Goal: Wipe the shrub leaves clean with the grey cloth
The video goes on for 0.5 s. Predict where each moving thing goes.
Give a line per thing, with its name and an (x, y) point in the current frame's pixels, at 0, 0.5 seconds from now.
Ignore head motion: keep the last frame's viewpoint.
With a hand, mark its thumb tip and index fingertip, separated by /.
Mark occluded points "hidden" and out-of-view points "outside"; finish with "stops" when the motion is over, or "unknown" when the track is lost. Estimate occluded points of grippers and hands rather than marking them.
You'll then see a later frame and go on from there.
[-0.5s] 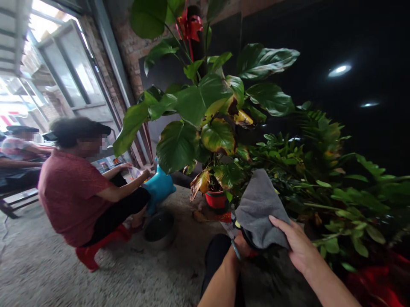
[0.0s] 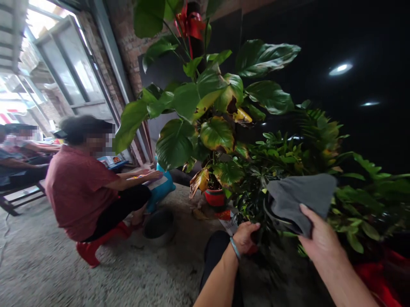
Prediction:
grey cloth with yellow trim: (299, 201) (314, 203)
right hand: (294, 211)/(297, 206) (304, 216)/(301, 207)

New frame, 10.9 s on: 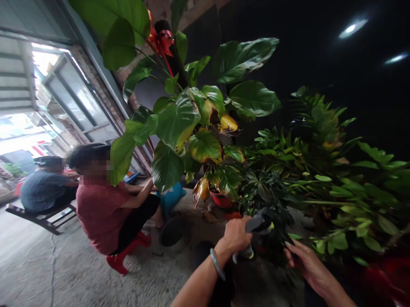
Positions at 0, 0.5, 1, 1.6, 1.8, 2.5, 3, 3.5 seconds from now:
grey cloth with yellow trim: (258, 227) (260, 235) (252, 241) (289, 207) (285, 225) (281, 222) (274, 215) (260, 216)
left hand: (247, 231)/(250, 219) (250, 238)/(255, 230) (245, 242)/(250, 234) (271, 214)/(275, 203) (272, 227)/(272, 217) (261, 225)/(269, 216) (254, 221)/(261, 211) (240, 223)/(247, 212)
right hand: (285, 241)/(289, 251) (285, 241)/(289, 247) (285, 242)/(288, 245) (281, 247)/(290, 259) (282, 247)/(290, 255) (284, 251)/(289, 256) stops

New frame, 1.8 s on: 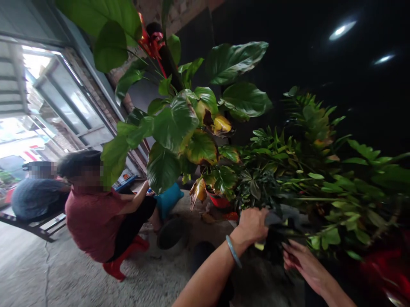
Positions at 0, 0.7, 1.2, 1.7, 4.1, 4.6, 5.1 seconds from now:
grey cloth with yellow trim: (279, 223) (275, 220) (268, 213) (255, 215) (251, 235) (237, 218) (239, 216)
left hand: (267, 226)/(268, 215) (255, 225)/(264, 214) (249, 221)/(256, 210) (236, 223)/(242, 212) (244, 250)/(247, 237) (229, 233)/(231, 218) (239, 227)/(237, 215)
right hand: (277, 245)/(285, 253) (279, 249)/(284, 253) (279, 247)/(284, 251) (279, 249)/(285, 250) (270, 228)/(272, 231) (266, 239)/(270, 241) (274, 238)/(279, 240)

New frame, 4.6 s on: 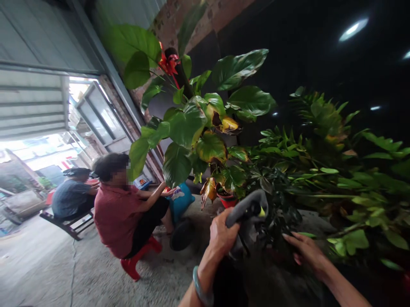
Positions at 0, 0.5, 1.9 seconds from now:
grey cloth with yellow trim: (247, 213) (250, 212) (257, 212)
left hand: (239, 227)/(242, 214) (249, 222)/(247, 212) (245, 223)/(247, 209)
right hand: (279, 236)/(284, 239) (288, 235)/(293, 238) (296, 239)/(299, 243)

